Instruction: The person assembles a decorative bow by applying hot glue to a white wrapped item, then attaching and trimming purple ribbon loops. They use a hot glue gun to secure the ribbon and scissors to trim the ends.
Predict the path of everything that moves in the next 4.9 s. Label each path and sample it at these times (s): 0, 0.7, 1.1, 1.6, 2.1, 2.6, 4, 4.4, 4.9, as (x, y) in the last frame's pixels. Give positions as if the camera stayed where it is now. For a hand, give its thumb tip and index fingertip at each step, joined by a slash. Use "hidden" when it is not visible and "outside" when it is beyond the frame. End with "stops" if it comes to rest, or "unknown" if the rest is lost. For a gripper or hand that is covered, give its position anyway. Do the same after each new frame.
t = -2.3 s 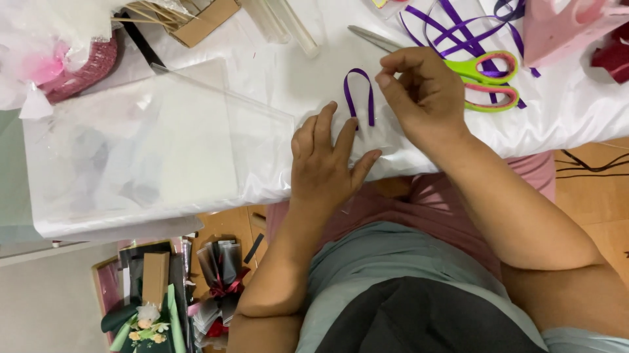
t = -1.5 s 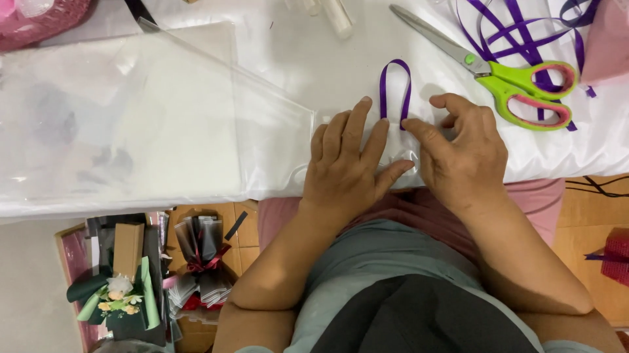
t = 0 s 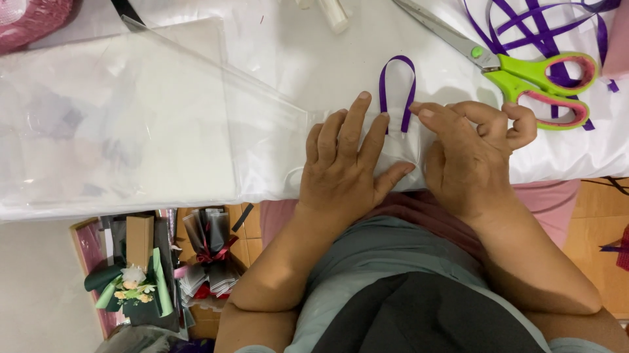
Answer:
right hand: (456, 134)/(421, 114) (454, 133)/(419, 114) (460, 138)/(423, 120) (455, 138)/(425, 114) (455, 140)/(427, 110) (454, 140)/(433, 112) (400, 182)/(435, 101) (433, 175)/(460, 120) (432, 175)/(456, 120)

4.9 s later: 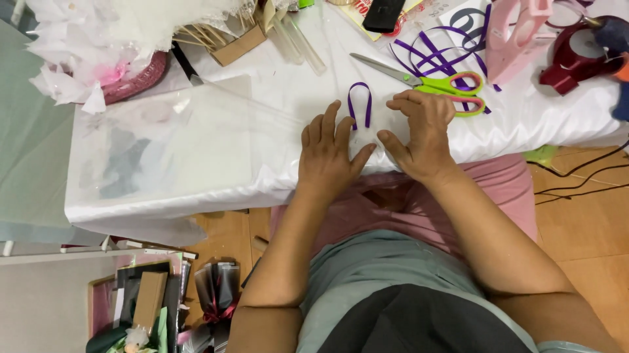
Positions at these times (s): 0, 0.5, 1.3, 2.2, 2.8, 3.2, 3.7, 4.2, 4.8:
clear plastic bag: (371, 155) (371, 155) (371, 155) (371, 155) (371, 155) (371, 155) (371, 155) (375, 166) (374, 188)
purple ribbon loop: (360, 103) (360, 103) (360, 103) (360, 103) (360, 103) (360, 103) (360, 103) (360, 103) (364, 135)
left hand: (373, 145)/(349, 124) (374, 146)/(350, 124) (365, 150)/(348, 120) (371, 146)/(349, 115) (371, 147)/(349, 118) (371, 147)/(348, 118) (370, 145)/(346, 114) (355, 149)/(340, 124) (327, 184)/(310, 173)
right hand: (378, 132)/(389, 102) (380, 135)/(390, 103) (353, 150)/(371, 124) (353, 153)/(371, 106) (357, 151)/(367, 114) (357, 149)/(366, 118) (401, 132)/(418, 117) (416, 184)/(428, 180) (429, 183)/(429, 175)

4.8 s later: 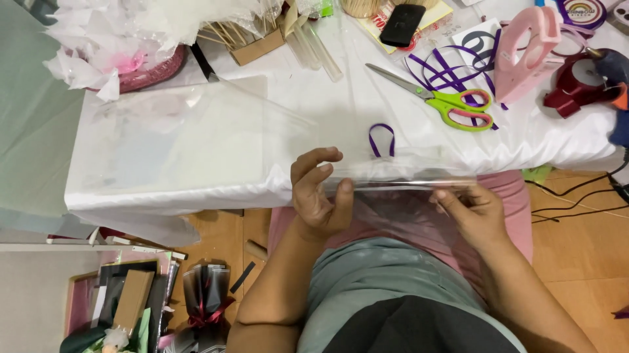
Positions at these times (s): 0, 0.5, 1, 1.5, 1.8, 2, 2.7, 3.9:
clear plastic bag: (388, 191) (435, 184) (402, 213) (411, 206) (417, 208) (419, 197) (385, 171) (381, 156)
purple ribbon loop: (381, 139) (478, 152) (426, 174) (422, 155) (427, 139) (424, 138) (386, 113) (375, 112)
left hand: (348, 182)/(334, 169) (453, 254)/(434, 170) (352, 162)/(367, 146) (367, 172)/(367, 167) (369, 175)/(366, 178) (367, 174)/(363, 186) (341, 143)/(335, 140) (361, 152)/(369, 118)
right hand: (438, 191)/(439, 183) (438, 226)/(420, 209) (489, 189)/(545, 152) (478, 170)/(533, 115) (489, 167)/(541, 118) (489, 166)/(543, 121) (440, 134)/(465, 103) (380, 153)/(392, 111)

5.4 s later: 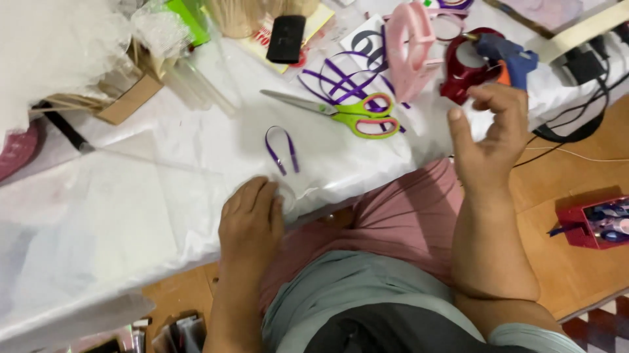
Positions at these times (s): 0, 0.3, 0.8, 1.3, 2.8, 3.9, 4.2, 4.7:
blue hot glue gun: (509, 57) (509, 57) (518, 45) (515, 48) (511, 53) (596, 75) (521, 157) (378, 146)
left hand: (275, 196)/(274, 185) (250, 200)/(271, 179) (247, 198)/(272, 177) (254, 189)/(259, 167) (473, 141)/(476, 94) (449, 174)/(457, 118) (292, 196)/(269, 166) (266, 206)/(247, 188)
right hand: (454, 108)/(471, 95) (518, 89)/(551, 67) (521, 79)/(553, 56) (521, 81)/(550, 60) (518, 85)/(545, 67) (571, 120)/(601, 106) (526, 158)/(521, 129) (361, 183)/(355, 176)

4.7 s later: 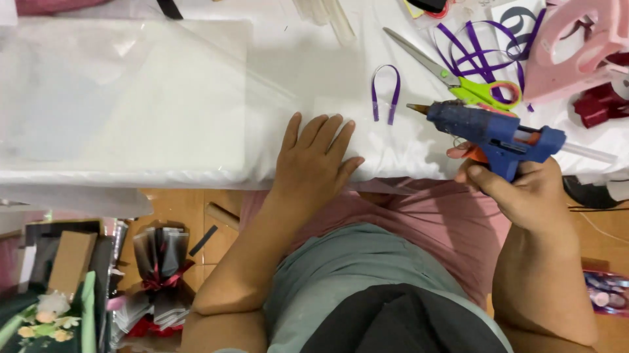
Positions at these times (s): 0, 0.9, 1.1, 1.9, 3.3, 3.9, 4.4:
blue hot glue gun: (494, 135) (453, 129) (453, 136) (455, 126) (473, 131) (628, 123) outside
left hand: (361, 152)/(351, 125) (349, 142)/(346, 114) (350, 141)/(346, 114) (349, 140)/(346, 114) (347, 138)/(348, 113) (350, 135)/(353, 111) (358, 137)/(364, 112)
right hand: (473, 166)/(466, 156) (440, 152)/(440, 147) (442, 158)/(443, 151) (443, 149)/(447, 146) (460, 155)/(464, 150) (592, 154)/(593, 148) outside

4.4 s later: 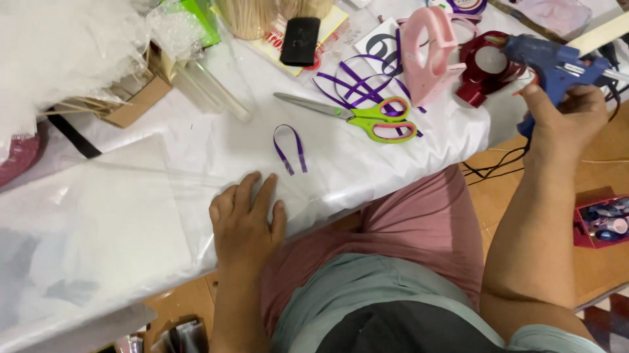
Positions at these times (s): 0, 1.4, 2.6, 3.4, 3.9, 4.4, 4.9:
blue hot glue gun: (550, 67) (517, 59) (517, 59) hidden hidden hidden hidden
purple ribbon strip: hidden hidden (324, 128) (297, 150) (282, 147) (281, 143) (278, 142)
left hand: (277, 201)/(272, 179) (277, 199)/(273, 178) (271, 201)/(264, 180) (266, 199)/(258, 178) (265, 199)/(272, 171) (267, 204)/(277, 172) (269, 202)/(278, 174)
right hand: (531, 83)/(562, 90) (484, 84)/(487, 82) (321, 121)/(318, 119) (298, 159)/(278, 151) (296, 150)/(259, 138) (288, 147)/(258, 138) (282, 149)/(255, 139)

